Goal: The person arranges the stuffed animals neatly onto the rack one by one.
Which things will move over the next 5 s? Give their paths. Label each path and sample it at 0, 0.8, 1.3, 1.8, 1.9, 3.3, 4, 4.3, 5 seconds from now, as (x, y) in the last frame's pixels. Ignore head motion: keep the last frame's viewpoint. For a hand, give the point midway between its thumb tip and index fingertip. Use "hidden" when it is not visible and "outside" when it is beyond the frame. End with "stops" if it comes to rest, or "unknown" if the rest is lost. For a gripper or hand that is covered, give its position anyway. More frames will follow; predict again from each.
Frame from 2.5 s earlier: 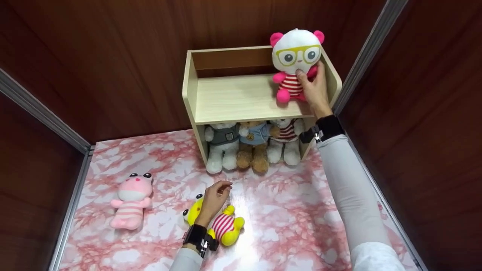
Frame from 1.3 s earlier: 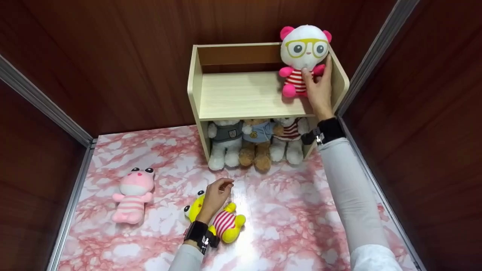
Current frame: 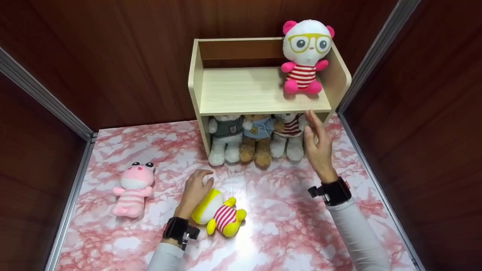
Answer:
yellow plush frog with striped shirt: (216, 212) (216, 212) (224, 195) (239, 177) (239, 176) (256, 156) (268, 116) (270, 97) (265, 65)
left hand: (217, 173) (207, 189) (217, 170) (236, 152) (237, 150) (222, 158) (221, 175) (223, 177) (223, 179)
right hand: (311, 117) (293, 142) (286, 147) (259, 163) (256, 166) (265, 157) (279, 119) (281, 99) (275, 67)

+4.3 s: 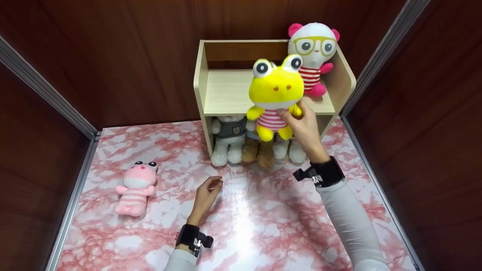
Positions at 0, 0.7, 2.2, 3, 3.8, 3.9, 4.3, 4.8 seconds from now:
yellow plush frog with striped shirt: (275, 99) (270, 66) (265, 60) stops
pink plush frog with striped shirt: (137, 188) (137, 188) (137, 188) (140, 187) (142, 177) (143, 172) (163, 159) (199, 156)
left hand: (226, 178) (226, 179) (204, 183) (131, 173) (140, 177) (142, 173) (163, 161) (198, 156)
right hand: (285, 101) (280, 69) (282, 63) (296, 116) (306, 133) (305, 134) (299, 136) (272, 142)

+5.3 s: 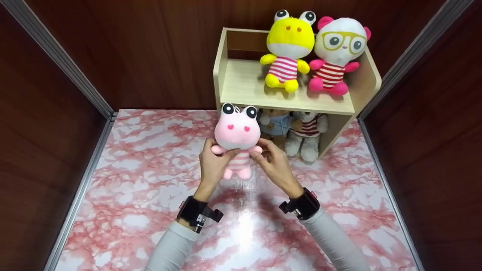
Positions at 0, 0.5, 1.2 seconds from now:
pink plush frog with striped shirt: (237, 142) (248, 138) hidden
left hand: (235, 146) (243, 141) unknown

